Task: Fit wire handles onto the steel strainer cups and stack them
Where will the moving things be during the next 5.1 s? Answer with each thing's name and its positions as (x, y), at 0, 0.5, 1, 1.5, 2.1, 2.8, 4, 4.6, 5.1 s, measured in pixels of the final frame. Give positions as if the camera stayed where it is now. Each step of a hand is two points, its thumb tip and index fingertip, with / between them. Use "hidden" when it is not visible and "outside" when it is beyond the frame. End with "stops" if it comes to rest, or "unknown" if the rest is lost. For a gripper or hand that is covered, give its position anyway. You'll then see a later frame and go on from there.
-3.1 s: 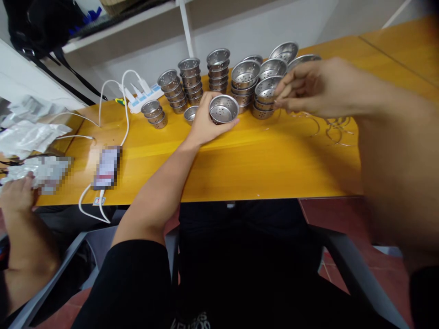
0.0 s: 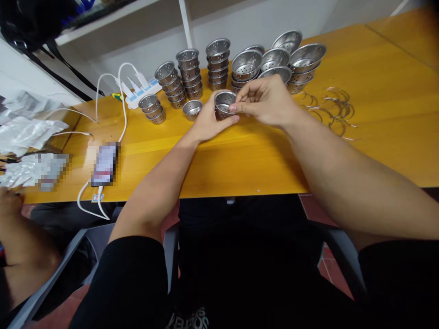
small steel strainer cup: (226, 104) (221, 102) (221, 102) (227, 106) (226, 112) (232, 113) stops
small steel strainer cup: (193, 110) (193, 110) (193, 110) (193, 110) (193, 110) hidden (205, 94) (204, 97) (209, 97)
thin curved wire handle: hidden hidden hidden hidden hidden hidden hidden (323, 101) (283, 93)
left hand: (236, 121)/(230, 93) (232, 115)/(223, 89) (232, 116)/(224, 89) (235, 120)/(227, 97) (231, 127)/(226, 102) (217, 110)/(211, 87) (218, 106)/(202, 82) (222, 105)/(203, 89) (225, 111)/(211, 91)
right hand: (220, 115)/(236, 106) (227, 103)/(230, 96) (227, 109)/(227, 108) (232, 112)/(227, 115) (226, 123)/(235, 117) (241, 105)/(247, 106) (295, 96)/(317, 104) (326, 103)/(331, 97) unknown

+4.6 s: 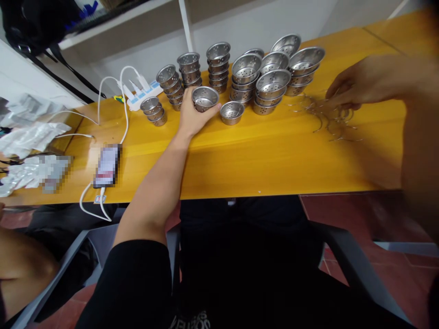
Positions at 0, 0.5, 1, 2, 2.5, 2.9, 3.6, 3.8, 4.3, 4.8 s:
small steel strainer cup: (205, 99) (211, 99) (215, 101) (225, 104) (221, 102) (224, 102) (226, 100) (221, 98) stops
thin curved wire handle: (324, 102) (283, 95) (235, 86) (233, 97) (227, 101) (229, 105) (228, 104) (224, 102) (222, 101) hidden

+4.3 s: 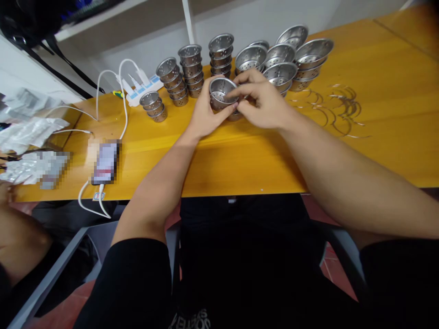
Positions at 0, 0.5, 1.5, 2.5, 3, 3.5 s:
small steel strainer cup: (222, 93) (223, 93) (233, 99) (240, 96) (246, 95) (246, 95)
left hand: (234, 107)/(225, 75) (235, 105)/(225, 78) (234, 115)/(227, 90) (224, 110)/(220, 96) (164, 89)/(147, 82) (162, 98)/(148, 97)
right hand: (231, 106)/(223, 102) (229, 105)/(223, 101) (231, 110)/(234, 105) (227, 126)/(224, 119) (228, 126)/(226, 119) (224, 129)/(220, 123)

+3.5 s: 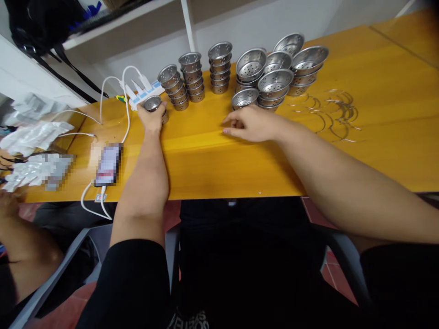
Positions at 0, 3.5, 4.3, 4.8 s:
small steel strainer cup: (152, 104) (211, 95) (218, 99) (225, 104)
thin curved wire handle: hidden hidden (244, 75) (234, 95)
left hand: (163, 103)/(150, 101) (229, 108)/(211, 82) (228, 113)/(218, 84) (236, 126)/(227, 88)
right hand: (224, 132)/(220, 126) (325, 87)/(336, 92) (236, 78)/(242, 76) (221, 99)/(231, 99)

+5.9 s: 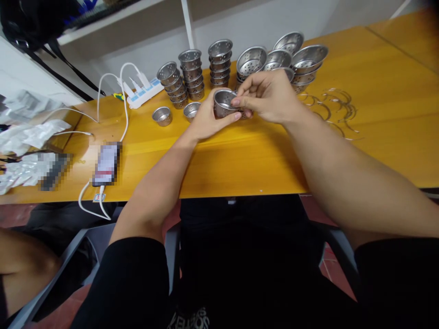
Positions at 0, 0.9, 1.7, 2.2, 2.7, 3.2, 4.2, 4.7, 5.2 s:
small steel strainer cup: (244, 113) (244, 113) (244, 113) (235, 116) stops
small steel strainer cup: (244, 101) (244, 101) (244, 101) (235, 106) stops
small steel strainer cup: (226, 102) (220, 98) (221, 91) (225, 86) (234, 93) (237, 90) stops
small steel strainer cup: (192, 111) (192, 111) (192, 111) (192, 111) (192, 111) (192, 111) (211, 105) stops
left hand: (236, 120)/(229, 91) (233, 113)/(224, 85) (228, 106)/(217, 74) (226, 99)/(214, 70) (239, 112)/(229, 82) (232, 110)/(226, 85) (221, 117)/(209, 98) (223, 112)/(208, 100) (223, 114)/(208, 100)
right hand: (223, 106)/(237, 100) (234, 101)/(230, 101) (251, 92)/(240, 82) (238, 111)/(239, 107) (243, 103)/(240, 97) (243, 100)/(241, 95) (231, 154)/(243, 152) unknown

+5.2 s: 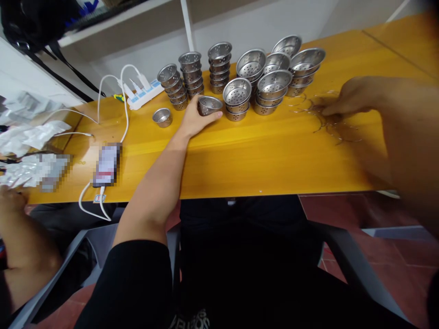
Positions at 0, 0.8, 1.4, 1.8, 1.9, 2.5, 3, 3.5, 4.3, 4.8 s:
small steel strainer cup: (210, 107) (206, 100) (209, 99) (213, 100) (215, 99) (215, 98) (223, 99) stops
thin curved wire handle: hidden (324, 102) (242, 73) (241, 83) (244, 82) (237, 87) (237, 92) (235, 92) (232, 92) (226, 102)
left hand: (223, 115)/(208, 101) (223, 109)/(207, 90) (222, 111)/(208, 89) (228, 114)/(211, 90) (228, 113)/(213, 90) (228, 111)/(215, 86) (236, 119)/(223, 86) (239, 120)/(224, 88) (231, 111)/(225, 89) (235, 113)/(226, 89)
right hand: (319, 115)/(341, 111) (330, 99)/(328, 96) (241, 91)/(245, 75) (232, 84)/(240, 78) (232, 83)/(240, 74) (229, 89)/(236, 89) (224, 89)/(237, 91) (223, 91)/(234, 93) (227, 90)/(231, 91) (220, 105)/(235, 98)

